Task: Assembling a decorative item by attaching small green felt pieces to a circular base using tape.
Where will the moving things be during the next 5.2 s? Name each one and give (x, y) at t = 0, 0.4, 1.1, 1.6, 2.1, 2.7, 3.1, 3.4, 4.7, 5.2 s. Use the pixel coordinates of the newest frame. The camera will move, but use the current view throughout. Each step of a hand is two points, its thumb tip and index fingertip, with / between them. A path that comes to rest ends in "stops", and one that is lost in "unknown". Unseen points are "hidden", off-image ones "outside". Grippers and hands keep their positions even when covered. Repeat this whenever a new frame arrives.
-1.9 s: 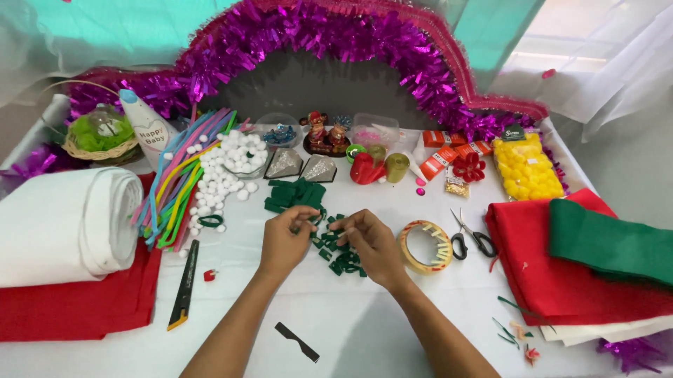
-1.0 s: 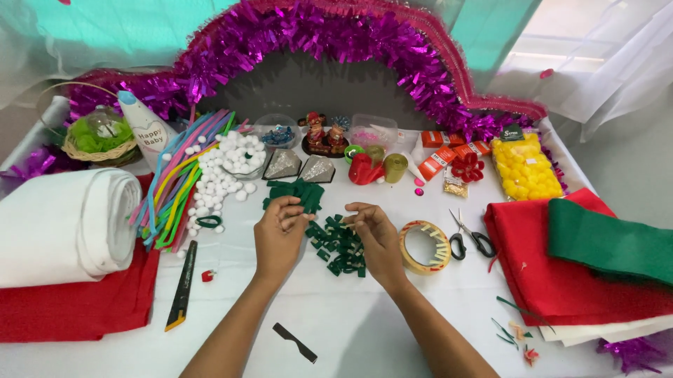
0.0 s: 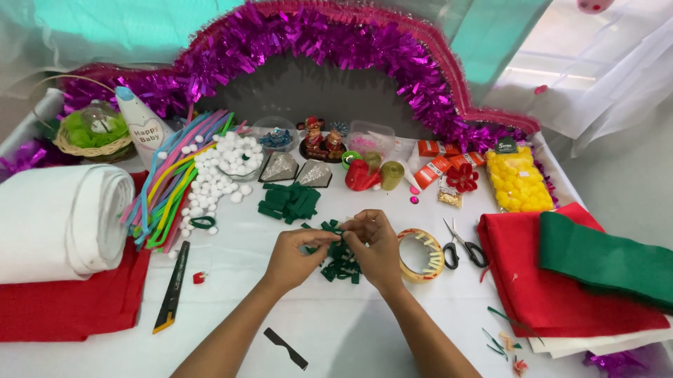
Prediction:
right hand: (346, 236)/(355, 218) (345, 238)/(353, 217) (344, 242)/(352, 217) (338, 246)/(350, 219) (337, 245)/(351, 219) (339, 245)/(338, 243) stops

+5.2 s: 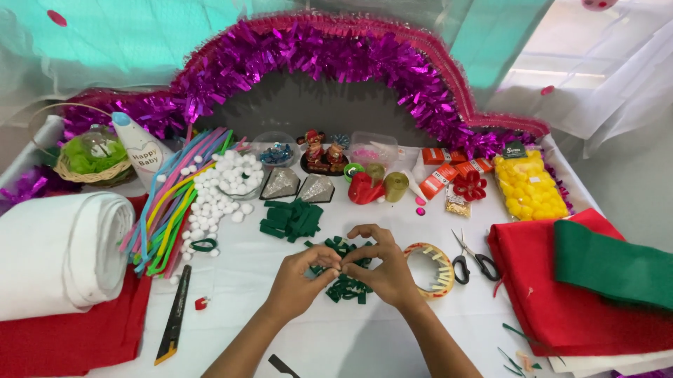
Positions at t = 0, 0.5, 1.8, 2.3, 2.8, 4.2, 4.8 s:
left hand: (336, 270)/(339, 262) (338, 271)/(336, 264) (334, 263)/(332, 255) (335, 265)/(330, 258) (335, 270)/(331, 257) (295, 237)/(298, 227) (289, 229)/(292, 230)
right hand: (340, 266)/(342, 265) (339, 270)/(342, 265) (353, 252)/(351, 250) (339, 262)/(341, 262) (346, 259)/(346, 258) (429, 243)/(432, 245) (426, 248)/(428, 247)

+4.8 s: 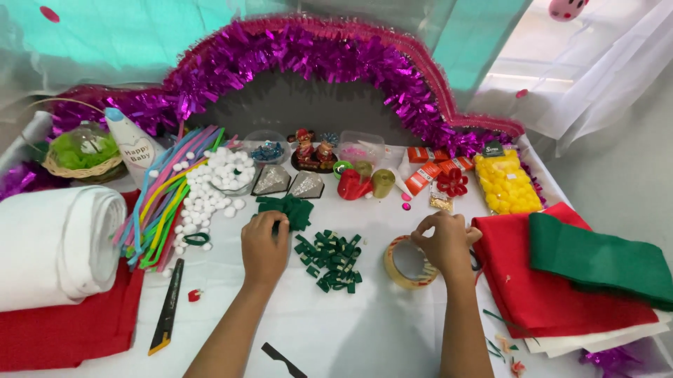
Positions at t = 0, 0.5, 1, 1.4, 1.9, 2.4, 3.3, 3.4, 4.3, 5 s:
small green felt strip: (277, 225) (311, 228) (325, 252) (338, 246) (334, 248) (335, 254) stops
left hand: (283, 221)/(286, 222) (299, 238)/(301, 239) (318, 256)/(333, 250) (333, 259)/(338, 253) (335, 264)/(333, 260) (334, 264)/(331, 255) (337, 265)/(331, 255) (338, 265)/(332, 255) (335, 262)/(333, 253) (334, 261)/(331, 253)
right hand: (414, 238)/(416, 236) (374, 231)/(373, 227) (359, 240)/(356, 243) (357, 240)/(353, 242) (355, 239)/(355, 241) (344, 245)/(346, 241) (337, 253)/(340, 249) (337, 253)/(338, 250) (334, 263)/(335, 256) (346, 250)/(337, 246)

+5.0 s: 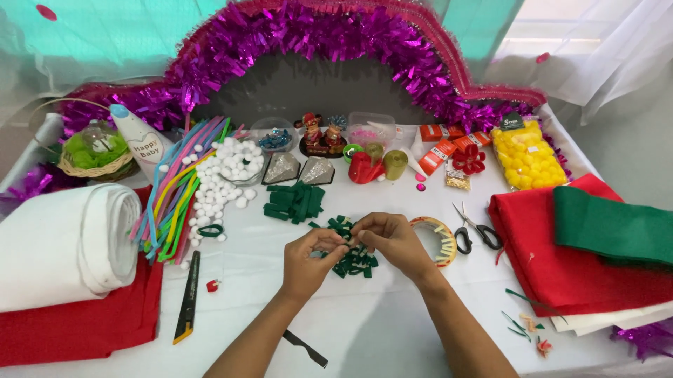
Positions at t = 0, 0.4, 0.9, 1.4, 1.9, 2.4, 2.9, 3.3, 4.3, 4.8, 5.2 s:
left hand: (345, 247)/(341, 239) (344, 246)/(340, 239) (345, 246)/(340, 238) (342, 243)/(337, 237) (338, 239)/(334, 233) (339, 240)/(331, 228) (340, 240)/(332, 231) (342, 243)/(333, 238) (339, 237)/(338, 239) (338, 236)/(336, 238) (339, 239)/(343, 233)
right hand: (355, 235)/(346, 231) (350, 243)/(344, 236) (351, 243)/(346, 237) (346, 246)/(343, 238) (343, 240)/(341, 236) stops

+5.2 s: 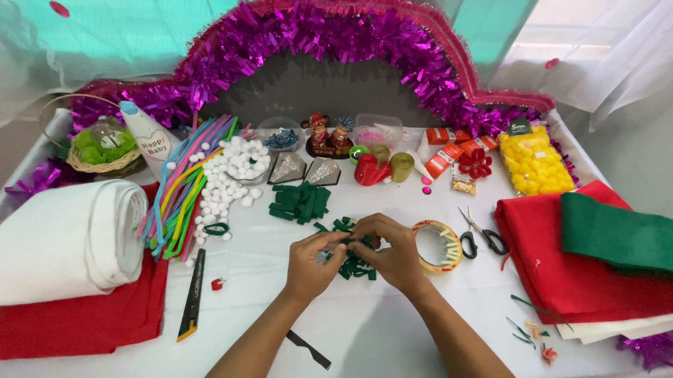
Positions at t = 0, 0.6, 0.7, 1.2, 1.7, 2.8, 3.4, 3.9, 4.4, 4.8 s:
left hand: (344, 240)/(348, 234) (343, 240)/(348, 235) (344, 241)/(348, 235) (342, 240)/(346, 234) (346, 240)/(348, 229) (343, 240)/(344, 237) (341, 240)/(343, 233) (338, 241)/(345, 234) (347, 243)/(349, 234) (325, 227)/(331, 224)
right hand: (350, 242)/(350, 235) (350, 241)/(349, 233) (350, 240)/(350, 234) (351, 240)/(353, 230) (350, 238)/(350, 230) (349, 237)/(346, 232) (351, 237)/(348, 227) (351, 235)/(348, 232) (355, 236)/(352, 235) (380, 221)/(371, 218)

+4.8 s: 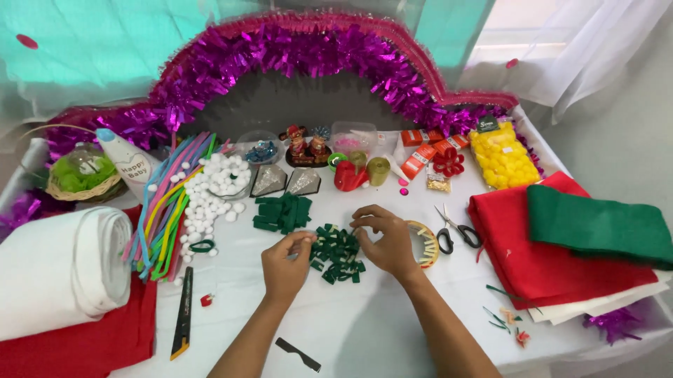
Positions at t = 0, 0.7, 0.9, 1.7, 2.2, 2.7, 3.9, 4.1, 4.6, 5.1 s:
small green felt strip: hidden hidden hidden hidden hidden (284, 230) (314, 220) (325, 224) (326, 229) (324, 230)
left hand: (308, 236)/(313, 233) (301, 238)/(308, 235) (302, 238)/(306, 235) (292, 236)/(299, 233) (287, 234)/(285, 229) (292, 228)/(289, 228) (308, 231)/(310, 229) (310, 239)/(322, 229) (322, 242)/(324, 238) (324, 245)/(324, 241)
right hand: (358, 226)/(350, 224) (415, 237)/(423, 230) (416, 231)/(422, 231) (437, 223)/(434, 227) (428, 217)/(424, 220) (359, 219)/(360, 209) (349, 217)/(348, 214) (346, 221)/(345, 217) (341, 222)/(338, 218) (337, 224)/(335, 221)

